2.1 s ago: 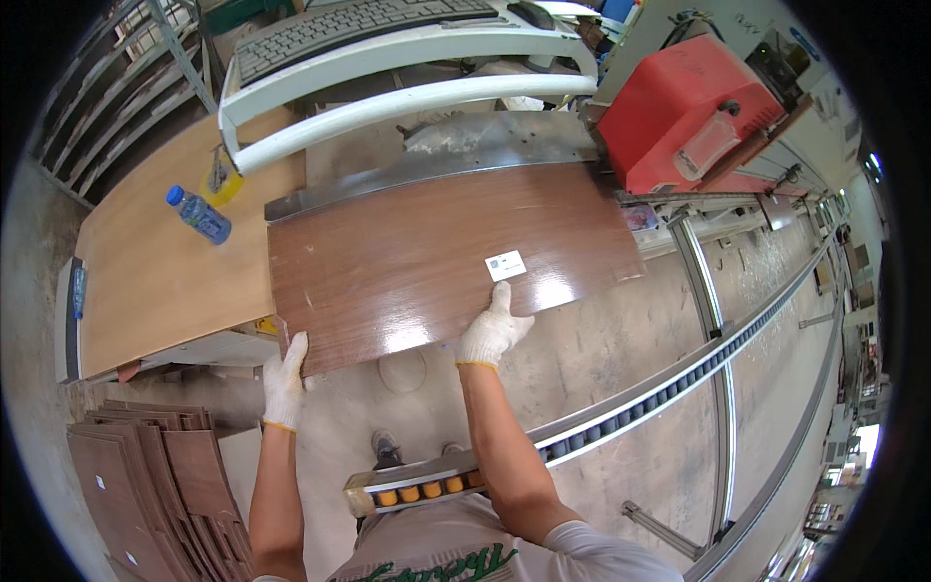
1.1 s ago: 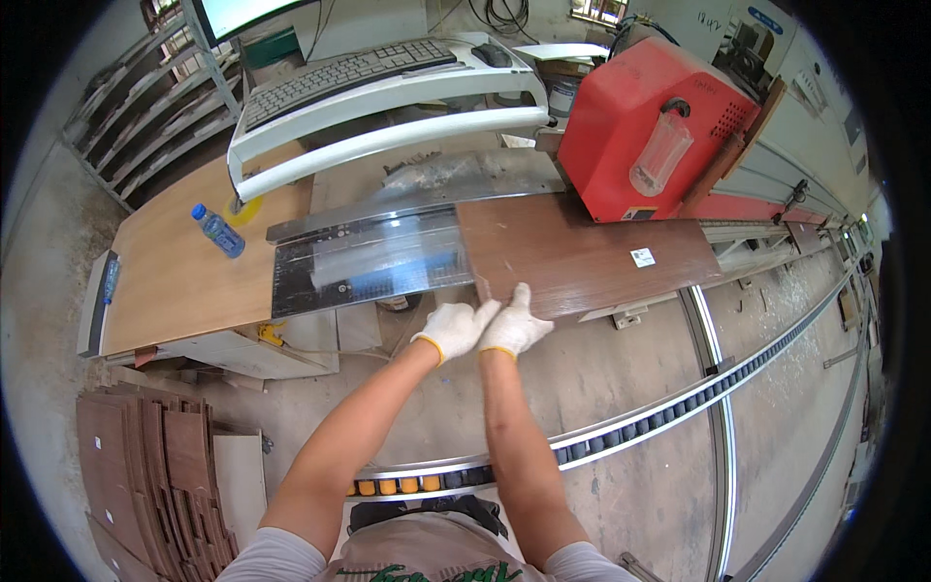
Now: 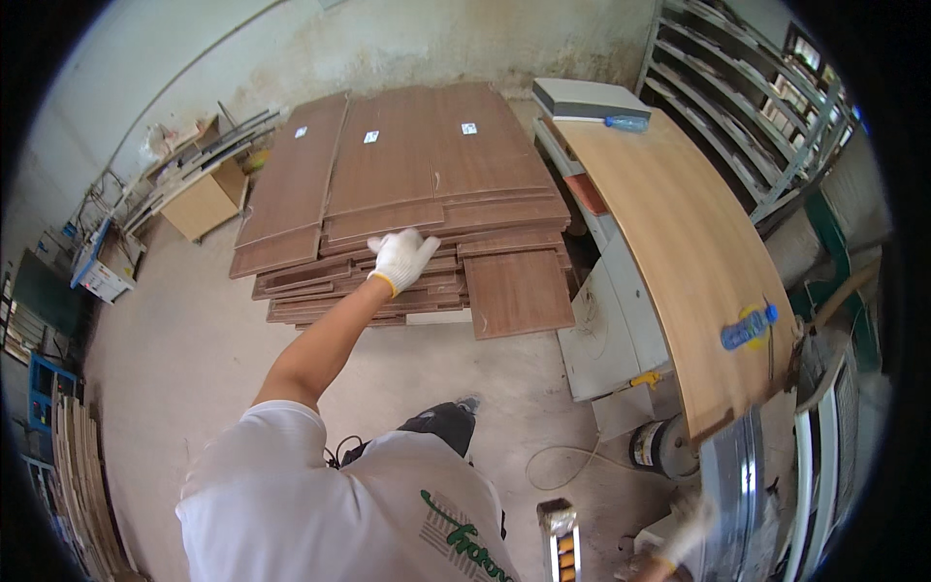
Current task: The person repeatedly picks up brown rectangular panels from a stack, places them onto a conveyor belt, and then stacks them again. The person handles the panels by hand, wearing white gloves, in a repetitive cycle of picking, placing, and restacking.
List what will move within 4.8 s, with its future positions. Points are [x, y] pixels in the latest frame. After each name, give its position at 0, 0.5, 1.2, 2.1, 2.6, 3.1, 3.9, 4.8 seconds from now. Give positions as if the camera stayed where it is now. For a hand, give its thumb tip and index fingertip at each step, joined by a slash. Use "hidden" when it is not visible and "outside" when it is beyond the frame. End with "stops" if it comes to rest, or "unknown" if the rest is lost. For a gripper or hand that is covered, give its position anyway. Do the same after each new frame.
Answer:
brown wood-grain panel with label: [477, 138] [467, 124] [461, 119] [508, 143] [559, 242] [699, 479] [727, 562] outside
left hand: [437, 243]/[416, 260] [473, 202]/[454, 214] [475, 196]/[453, 205] [524, 308]/[528, 326] [485, 218]/[495, 237] [622, 290]/[618, 299] [688, 452]/[672, 453] outside/[665, 572]
right hand: [705, 501]/[703, 495] [545, 187]/[564, 185] [552, 158]/[560, 175] [527, 252]/[523, 255] [613, 424]/[610, 421] outside [685, 576]/outside outside

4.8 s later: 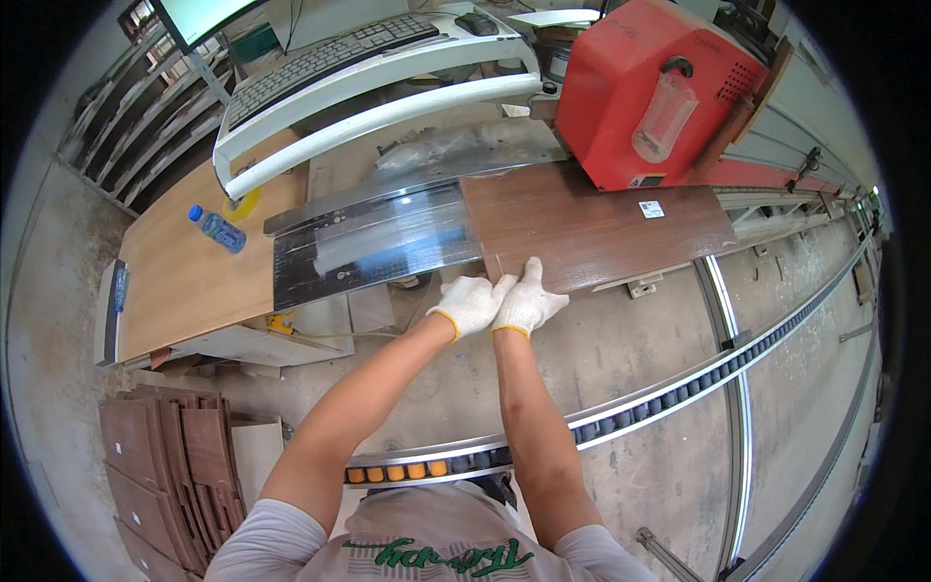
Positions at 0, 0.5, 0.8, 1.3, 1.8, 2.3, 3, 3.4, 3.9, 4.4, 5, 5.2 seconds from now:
brown wood-grain panel with label: [599, 226] [663, 222] hidden hidden hidden hidden hidden hidden hidden hidden hidden hidden
brown wood-grain panel with label: [148, 560] [148, 560] [148, 560] [153, 565] [159, 562] [169, 543] [217, 456] [316, 318] [382, 271] [453, 260] [521, 239] [547, 235]
left hand: [510, 279]/[483, 304] [327, 386]/[325, 408] [270, 499]/[282, 513] outside outside [220, 575]/[235, 573] [186, 538]/[173, 532] [180, 379]/[191, 368] [218, 339]/[240, 326] [277, 323]/[295, 325] [393, 287]/[408, 299] [424, 281]/[422, 307]
right hand: [533, 262]/[553, 281] [620, 233]/[631, 238] [612, 213]/[620, 213] [256, 412]/[259, 396] [185, 562]/[174, 541] [201, 507]/[209, 493] [291, 445]/[299, 437] [514, 308]/[510, 310] [436, 283]/[465, 297] [542, 271]/[556, 269] [549, 260]/[568, 273] [464, 273]/[497, 288]

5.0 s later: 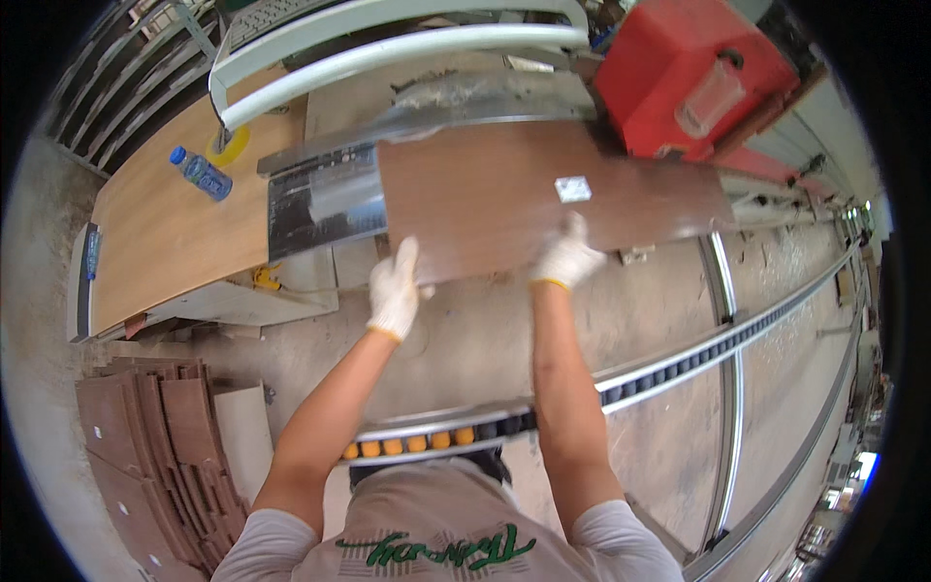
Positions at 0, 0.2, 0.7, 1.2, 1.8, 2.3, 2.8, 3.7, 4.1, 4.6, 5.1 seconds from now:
brown wood-grain panel with label: [553, 192] [582, 190] [664, 208] hidden hidden hidden hidden hidden hidden hidden hidden
brown wood-grain panel with label: [131, 506] [131, 506] [131, 506] [131, 506] [117, 487] [119, 476] [131, 462] [246, 356] [317, 269] [340, 252] [437, 234]
left hand: [411, 239]/[422, 254] [450, 232]/[440, 262] [278, 379]/[290, 397] [171, 473]/[180, 487] [158, 512]/[172, 526] [182, 496]/[188, 498] [180, 464]/[189, 458] [152, 361]/[163, 350] [194, 288]/[209, 279] [201, 300]/[219, 295] [290, 282]/[302, 289]
right hand: [577, 216]/[591, 230] [493, 225]/[523, 242] [633, 223]/[634, 219] [400, 228]/[409, 220] [155, 451]/[134, 440] [153, 433]/[139, 410] [174, 433]/[184, 428] [491, 373]/[488, 358] [572, 260]/[558, 262] [398, 280]/[418, 274] [528, 266]/[536, 260]

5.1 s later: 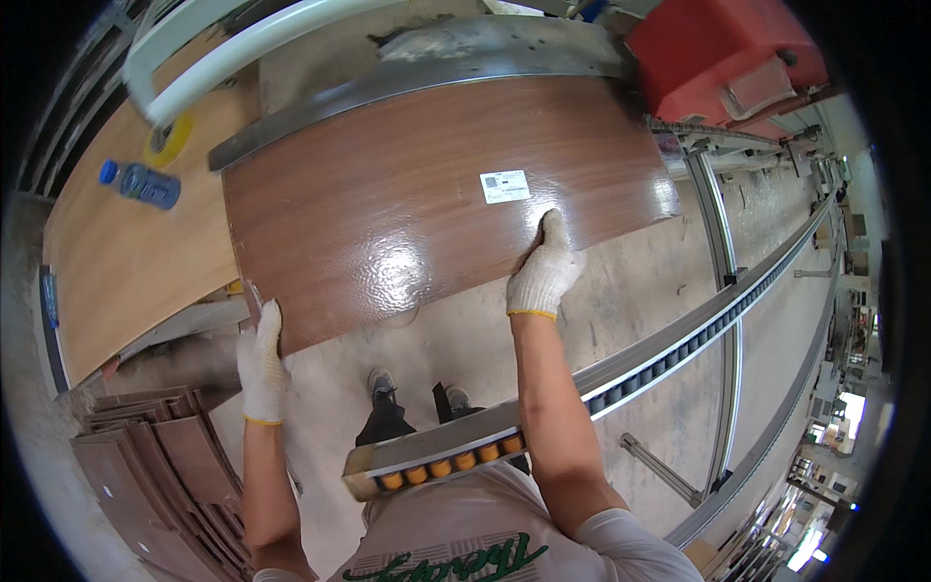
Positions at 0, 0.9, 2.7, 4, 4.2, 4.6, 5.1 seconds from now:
brown wood-grain panel with label: [458, 196] [673, 167] hidden hidden hidden hidden hidden
brown wood-grain panel with label: [119, 483] [119, 483] [97, 453] [275, 332] [339, 257] [429, 179] [498, 157]
left hand: [267, 301]/[281, 300] [542, 193]/[509, 217] [143, 478]/[157, 487] [142, 444]/[149, 417] [147, 357]/[157, 331] [218, 301]/[241, 288] [310, 255]/[321, 257]
right hand: [553, 213]/[556, 205] [612, 176]/[626, 210] [90, 386]/[98, 371] [471, 365]/[453, 331] [542, 252]/[534, 245] [473, 217]/[491, 229] [556, 191]/[566, 208]

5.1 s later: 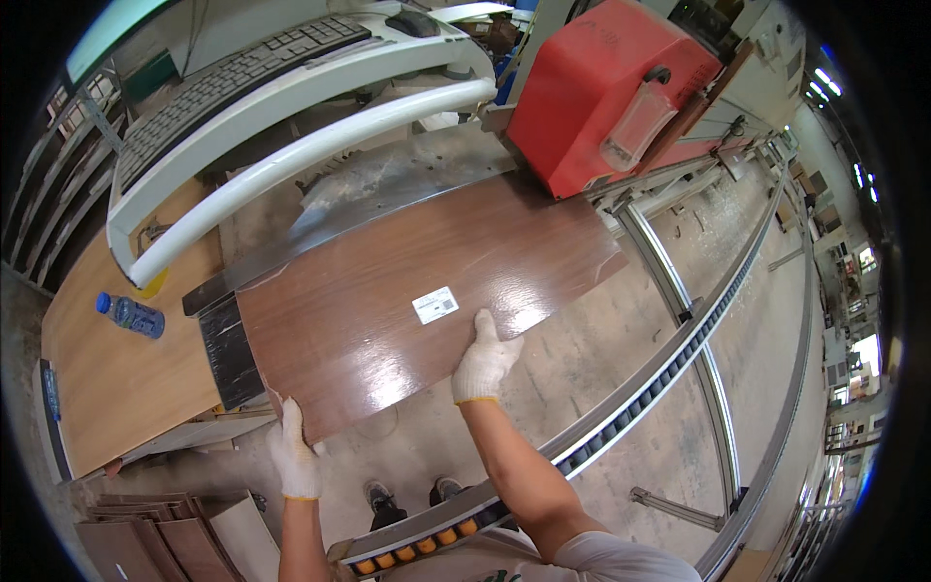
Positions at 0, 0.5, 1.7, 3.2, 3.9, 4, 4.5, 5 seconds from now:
brown wood-grain panel with label: [429, 291] [514, 249] hidden hidden hidden hidden hidden hidden
brown wood-grain panel with label: outside outside outside [237, 558] [314, 349] [334, 332] [391, 310] [480, 280]
left hand: [290, 401]/[300, 399] [403, 338]/[415, 351] [293, 580]/outside outside [162, 428]/[173, 414] [182, 424]/[197, 418] [235, 413]/[237, 401] [321, 370]/[326, 368]
right hand: [485, 308]/[504, 315] [541, 269]/[552, 265] [604, 224]/[599, 228] [349, 528]/[348, 522] [476, 339]/[467, 359] [406, 342]/[431, 339] [490, 317]/[504, 303] [577, 275]/[583, 273]

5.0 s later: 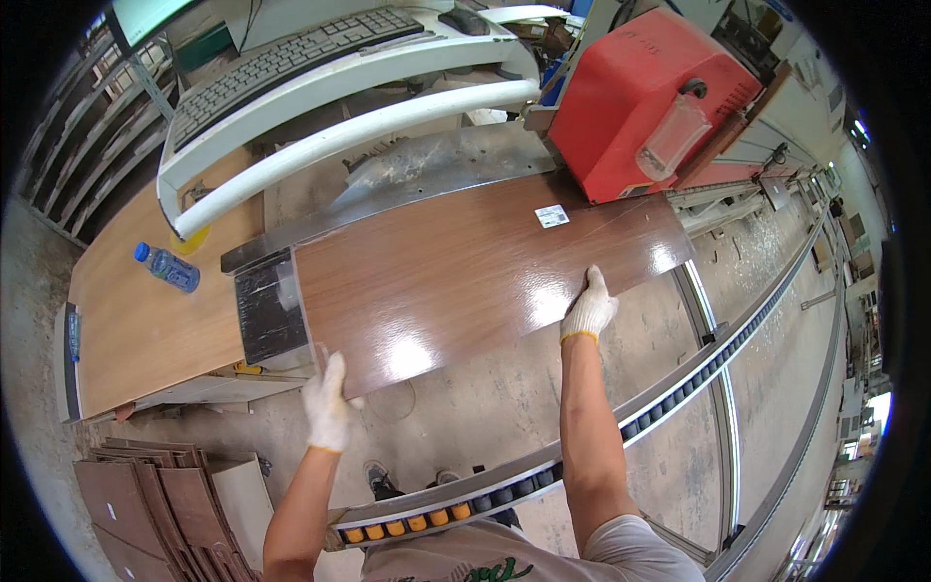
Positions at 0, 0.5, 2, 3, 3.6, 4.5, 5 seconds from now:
brown wood-grain panel with label: [495, 269] [582, 270] hidden hidden hidden hidden hidden
brown wood-grain panel with label: [145, 568] [145, 568] [139, 536] [153, 524] [281, 383] [406, 295] [486, 275]
left hand: [337, 356]/[343, 355] [442, 326]/[422, 345] outside [212, 549]/[223, 539] [184, 471]/[164, 456] [208, 376]/[222, 367] [310, 348]/[326, 349]
right hand: [595, 268]/[601, 266] [471, 301]/[493, 311] [211, 458]/[207, 436] [207, 537]/[207, 525] [485, 393]/[482, 390] [454, 321]/[481, 324] [572, 291]/[583, 282]

